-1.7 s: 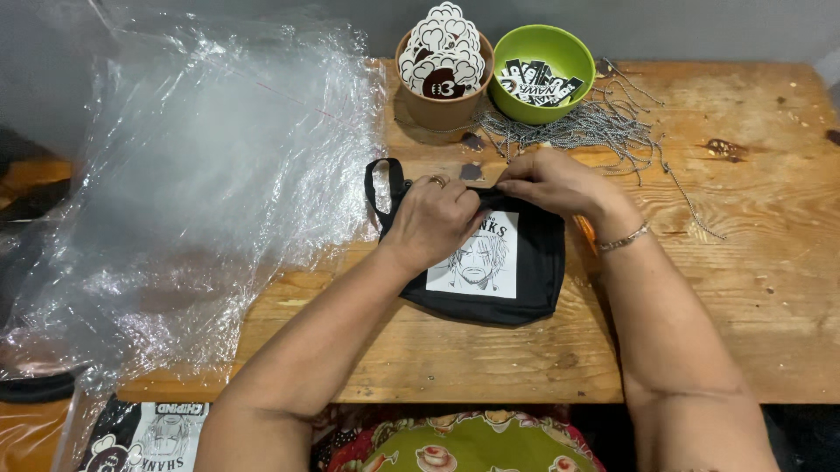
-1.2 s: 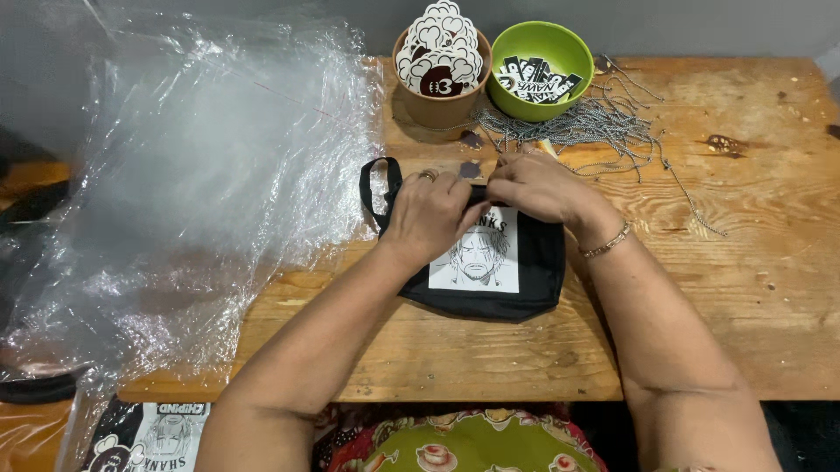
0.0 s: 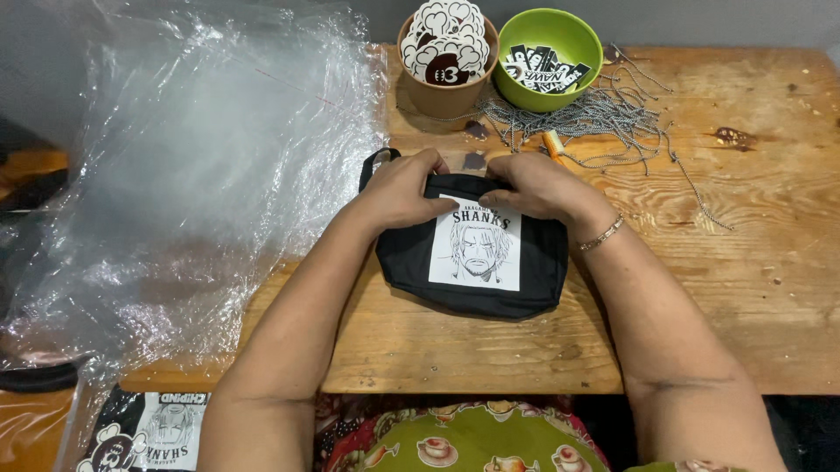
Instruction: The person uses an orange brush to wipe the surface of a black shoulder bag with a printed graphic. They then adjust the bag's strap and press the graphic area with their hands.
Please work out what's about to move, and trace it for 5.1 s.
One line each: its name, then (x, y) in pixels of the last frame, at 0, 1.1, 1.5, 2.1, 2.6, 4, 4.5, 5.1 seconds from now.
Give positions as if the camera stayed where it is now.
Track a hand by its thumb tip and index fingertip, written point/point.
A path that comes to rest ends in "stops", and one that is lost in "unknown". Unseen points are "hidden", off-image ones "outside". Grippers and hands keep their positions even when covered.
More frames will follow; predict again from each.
black bag with white printed graphic: (474, 245) (482, 251) (484, 245) (486, 247) (489, 245) stops
left hand: (454, 206)/(442, 181) (450, 214)/(438, 168) (449, 216)/(428, 162) (448, 190)/(439, 155) (526, 259)/(514, 188) (531, 259)/(489, 179) (530, 265)/(492, 183) (529, 257)/(487, 179)
right hand: (485, 199)/(489, 188) (469, 200)/(490, 199) (473, 196)/(499, 196) (475, 192)/(496, 195) (539, 185)/(533, 179) (517, 192)/(522, 192) (482, 179)/(495, 144) (544, 187)/(562, 154)

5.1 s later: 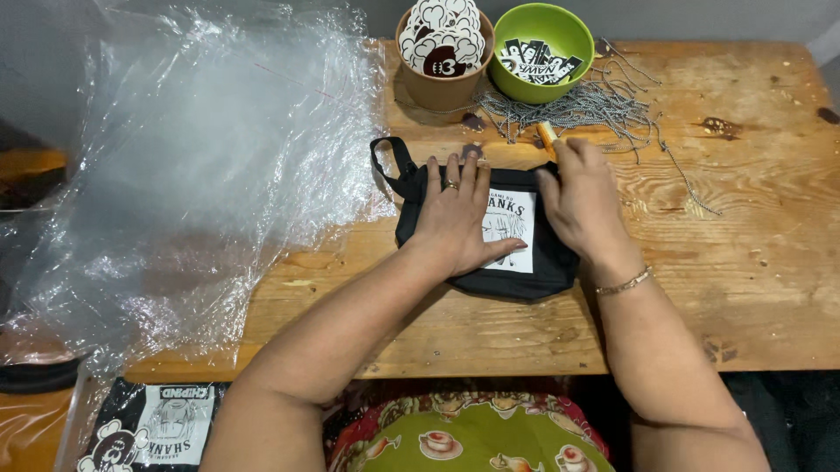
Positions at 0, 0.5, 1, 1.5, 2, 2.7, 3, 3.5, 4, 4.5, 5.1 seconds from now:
left hand: (525, 243)/(483, 169) (527, 243)/(493, 168) (526, 243)/(490, 168) (473, 214)/(465, 158) (479, 218)/(460, 165) (481, 227)/(463, 164) (497, 237)/(468, 166) (499, 241)/(469, 165) (482, 237)/(468, 166) (478, 237)/(464, 162) (484, 241)/(460, 165)
right hand: (538, 176)/(555, 143) (526, 168)/(530, 167) (511, 174)/(524, 178) (463, 215)/(478, 176) (458, 219)/(495, 168) (456, 231)/(481, 181) (485, 201)/(531, 159) (481, 203)/(526, 159) (464, 216)/(494, 168) (451, 242)/(480, 190) (471, 227)/(506, 182)

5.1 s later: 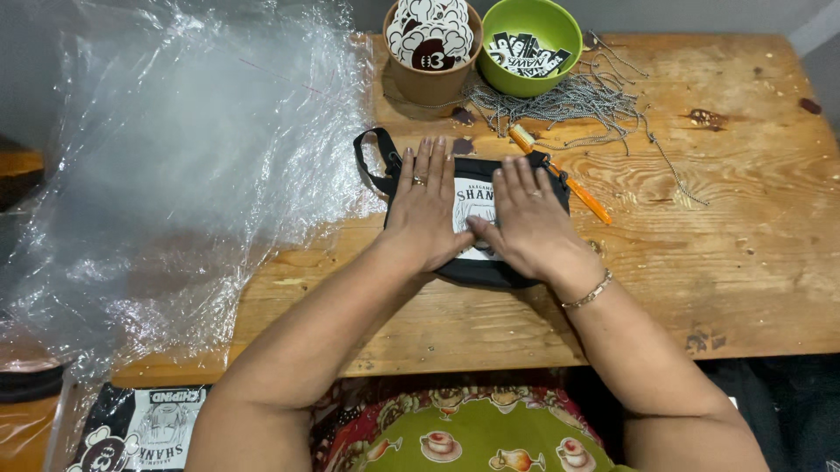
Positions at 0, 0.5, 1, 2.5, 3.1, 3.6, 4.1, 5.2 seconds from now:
black bag with white printed graphic: (476, 220) (475, 219) (476, 220) (476, 213) (473, 212) (475, 231) (473, 237) (469, 243)
left hand: (475, 236)/(450, 159) (472, 230)/(449, 158) (476, 232)/(449, 156) (448, 175)/(408, 125) (463, 199)/(443, 148) (468, 192)/(446, 152) (463, 191)/(447, 172) (463, 196)/(448, 183)
right hand: (463, 221)/(496, 176) (453, 220)/(482, 173) (455, 214)/(483, 171) (450, 224)/(468, 172) (498, 180)/(496, 161) (477, 191)/(474, 166) (473, 198)/(475, 172) (475, 194)/(483, 181)

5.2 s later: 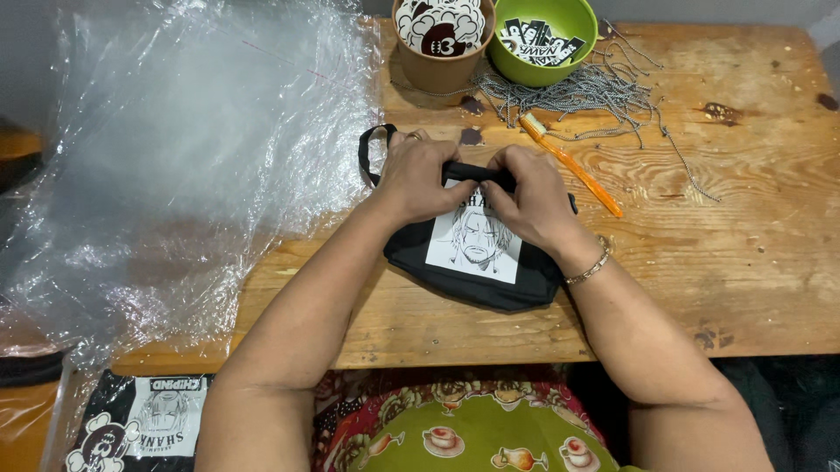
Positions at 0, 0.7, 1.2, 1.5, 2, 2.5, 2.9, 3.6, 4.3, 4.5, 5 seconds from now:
black bag with white printed graphic: (475, 236) (479, 245) (485, 256) (482, 255) (486, 251) (491, 257) (477, 228) (473, 200) stops
orange toothbrush: (574, 167) (574, 167) (574, 167) (574, 167) (574, 167) (574, 167) (576, 166) (533, 151) (568, 166) (504, 186) (496, 183)
left hand: (471, 188)/(455, 174) (474, 190)/(463, 159) (483, 190)/(470, 155) (474, 176)/(471, 166) (477, 192)/(480, 181) (491, 219)/(479, 198) (472, 191)/(451, 171) (501, 196)/(457, 143) (510, 204)/(456, 141) (501, 209)/(447, 128) (503, 208)/(441, 118)
right hand: (483, 186)/(491, 173) (469, 205)/(458, 134) (485, 221)/(450, 176) (467, 203)/(449, 166) (489, 166)/(480, 163) (521, 207)/(522, 199) (526, 156)/(529, 148) (537, 158)/(534, 150) (570, 171)/(577, 166) (502, 196)/(502, 189) (499, 190)/(493, 180)

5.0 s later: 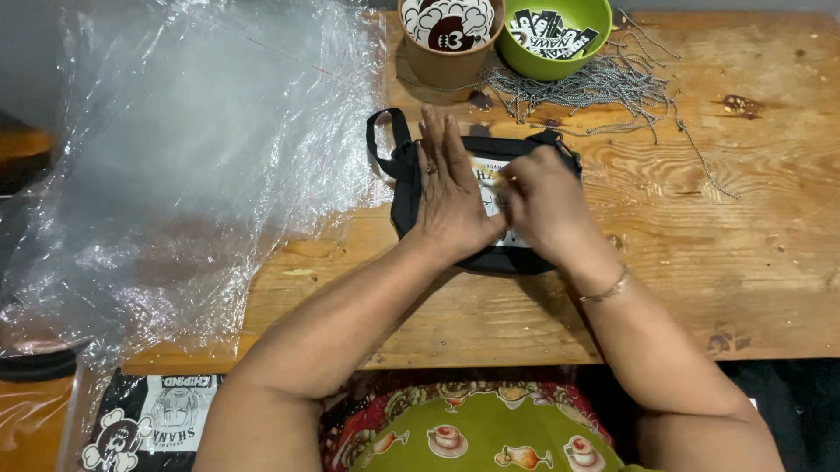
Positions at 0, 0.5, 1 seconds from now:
orange toothbrush: (505, 185) (602, 155) (560, 178)
right hand: (507, 188)/(501, 178) (606, 161)/(610, 162) (571, 183)/(567, 176)

